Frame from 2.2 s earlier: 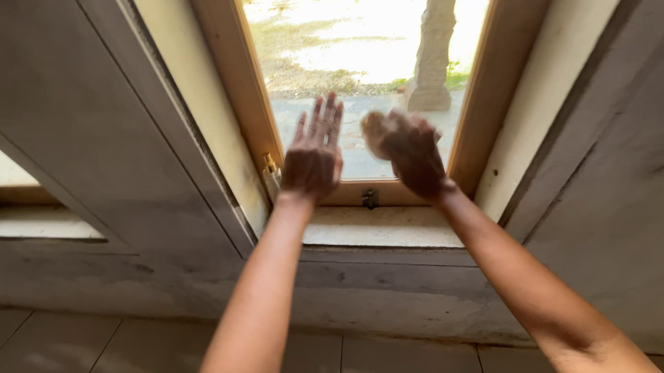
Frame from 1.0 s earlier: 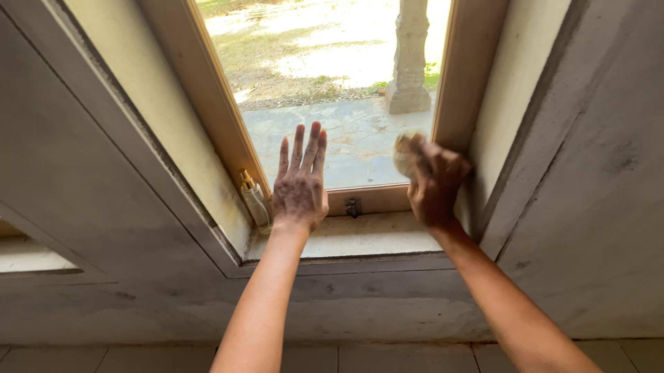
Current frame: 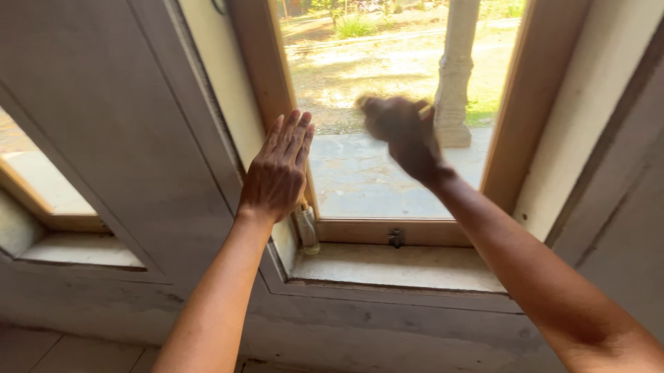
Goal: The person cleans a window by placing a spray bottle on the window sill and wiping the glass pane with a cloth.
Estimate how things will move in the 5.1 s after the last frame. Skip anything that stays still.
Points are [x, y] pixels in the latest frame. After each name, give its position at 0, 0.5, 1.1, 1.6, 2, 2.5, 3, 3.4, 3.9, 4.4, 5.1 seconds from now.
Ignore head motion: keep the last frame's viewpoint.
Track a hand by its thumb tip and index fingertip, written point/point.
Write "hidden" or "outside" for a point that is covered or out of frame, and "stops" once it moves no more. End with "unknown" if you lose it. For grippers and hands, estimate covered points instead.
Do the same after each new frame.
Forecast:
crumpled pale yellowish cloth: [373, 114] [354, 64] [318, 125] [328, 191] [342, 190] [381, 191] [419, 196] [447, 150] [422, 105] [381, 104] [327, 108]
left hand: [297, 158]/[308, 121] [288, 154]/[296, 120] [284, 148]/[286, 113] [285, 149]/[294, 118] [285, 149]/[294, 120] [285, 149]/[297, 126] [290, 147]/[304, 137] [299, 160]/[311, 141] [310, 176]/[311, 153] [299, 169]/[301, 138] [294, 171]/[294, 137]
right hand: [374, 121]/[359, 115] [347, 81]/[332, 67] [318, 121]/[310, 115] [342, 188]/[325, 176] [342, 201]/[323, 193] [387, 213]/[366, 194] [436, 199]/[428, 181] [439, 173]/[438, 148] [425, 114]/[422, 94] [400, 106]/[396, 81] [328, 110]/[314, 97]

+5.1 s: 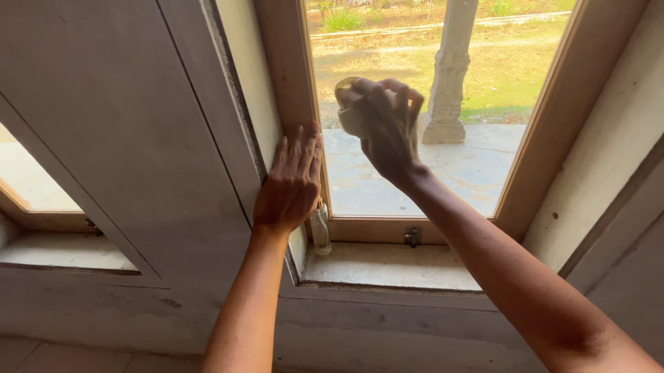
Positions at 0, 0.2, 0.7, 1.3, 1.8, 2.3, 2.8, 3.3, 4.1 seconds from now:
crumpled pale yellowish cloth: [353, 106] [349, 103] [367, 125] [388, 99] [343, 167] [344, 202] [375, 183] [384, 203] [440, 193]
left hand: [314, 173]/[316, 136] [312, 171]/[313, 138] [313, 168]/[314, 138] [312, 165]/[317, 137] [312, 163]/[316, 136] [313, 166]/[318, 134] [314, 163]/[318, 133] [312, 163]/[317, 135] [320, 177]/[328, 146]
right hand: [352, 108]/[341, 93] [352, 107]/[348, 89] [374, 131]/[359, 108] [390, 112]/[385, 96] [347, 168]/[336, 151] [356, 199]/[339, 186] [366, 196]/[354, 184] [384, 209]/[372, 196] [443, 200]/[435, 179]

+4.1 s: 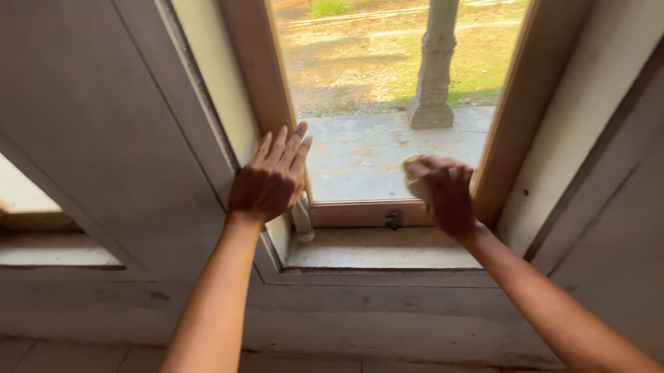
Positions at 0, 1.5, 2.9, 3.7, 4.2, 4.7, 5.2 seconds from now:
crumpled pale yellowish cloth: [418, 177] [435, 102] [308, 110] [306, 106] [343, 85] [340, 105] [315, 103]
left hand: [296, 165]/[302, 133] [300, 167]/[296, 130] [271, 127]/[275, 92] [270, 123]/[273, 88] stops
right hand: [423, 184]/[413, 163] [439, 121]/[449, 82] [321, 101]/[306, 91] [315, 108]/[294, 97] [338, 106]/[322, 95] [356, 116]/[343, 100] [318, 128]/[315, 90]

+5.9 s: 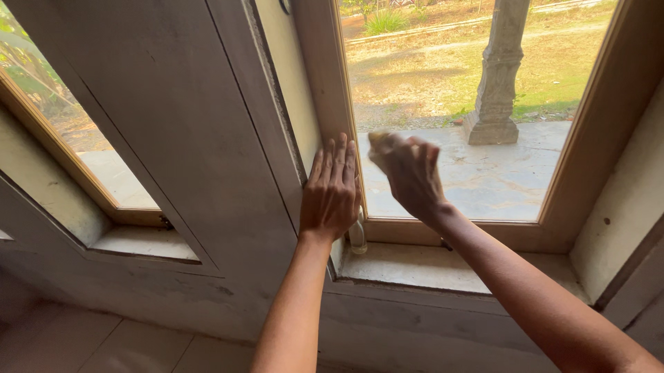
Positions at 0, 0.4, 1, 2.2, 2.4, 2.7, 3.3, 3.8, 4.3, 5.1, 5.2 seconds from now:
crumpled pale yellowish cloth: [382, 151] [400, 189] [489, 196] [492, 175] [435, 200] [512, 172] [443, 193] [483, 163] [498, 137] [414, 142] [384, 167]
left hand: [351, 178]/[350, 143] [408, 256]/[407, 245] [414, 238]/[408, 243] [412, 238]/[401, 241] [414, 238]/[404, 239] [415, 237]/[400, 230] [408, 228]/[402, 220] [355, 212]/[376, 189] [326, 197]/[352, 176] [329, 182]/[352, 167] [332, 183]/[354, 168]
right hand: [383, 161]/[375, 146] [411, 196]/[393, 184] [476, 201]/[488, 185] [470, 182]/[485, 166] [441, 212]/[443, 189] [491, 178]/[510, 167] [447, 204]/[452, 181] [469, 172]/[481, 157] [477, 154]/[491, 135] [414, 154]/[411, 140] [398, 172]/[382, 157]

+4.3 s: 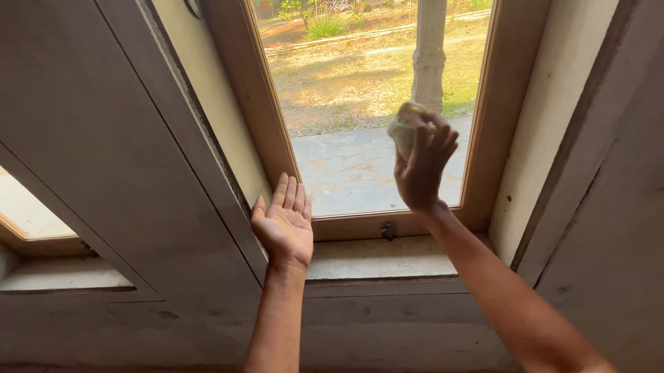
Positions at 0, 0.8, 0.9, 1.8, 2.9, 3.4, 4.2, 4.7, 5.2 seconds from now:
crumpled pale yellowish cloth: [409, 127] [339, 138] [315, 164] [329, 152] [308, 162] [335, 125] [332, 106] [341, 80] [321, 111]
left hand: [259, 197]/[285, 175] [261, 182]/[285, 166] [264, 183]/[287, 167] [244, 176]/[269, 161] [249, 170]/[275, 160] [244, 171]/[274, 161] [241, 170]/[272, 162] [237, 169]/[267, 163] [242, 170]/[269, 167]
right hand: [395, 144]/[402, 127] [341, 149]/[335, 136] [330, 167]/[311, 154] [332, 162]/[320, 148] [319, 157]/[302, 146] [335, 135]/[320, 122] [330, 116]/[315, 104] [332, 95]/[331, 80] [324, 128]/[311, 117]

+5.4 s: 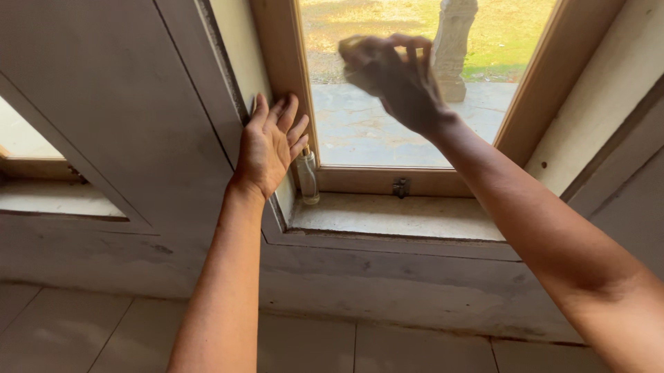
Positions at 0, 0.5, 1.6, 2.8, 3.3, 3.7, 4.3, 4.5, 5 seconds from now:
crumpled pale yellowish cloth: [357, 60] [386, 63] [372, 72] [330, 125] [348, 151] [426, 85] [423, 117] [482, 58] [421, 65]
left hand: [256, 95]/[284, 98] [258, 94]/[288, 95] [248, 95]/[280, 95] [247, 97]/[280, 95] [250, 96]/[281, 94] [253, 95]/[283, 94] [307, 100]/[326, 98] [318, 104]/[332, 101] [325, 99]/[332, 96]
right hand: [355, 71]/[347, 55] [375, 76]/[373, 57] [373, 78]/[351, 72] [355, 120]/[322, 124] [373, 139]/[342, 130] [434, 91]/[427, 69] [442, 125]/[428, 104] [473, 89]/[475, 56] [433, 83]/[421, 62]

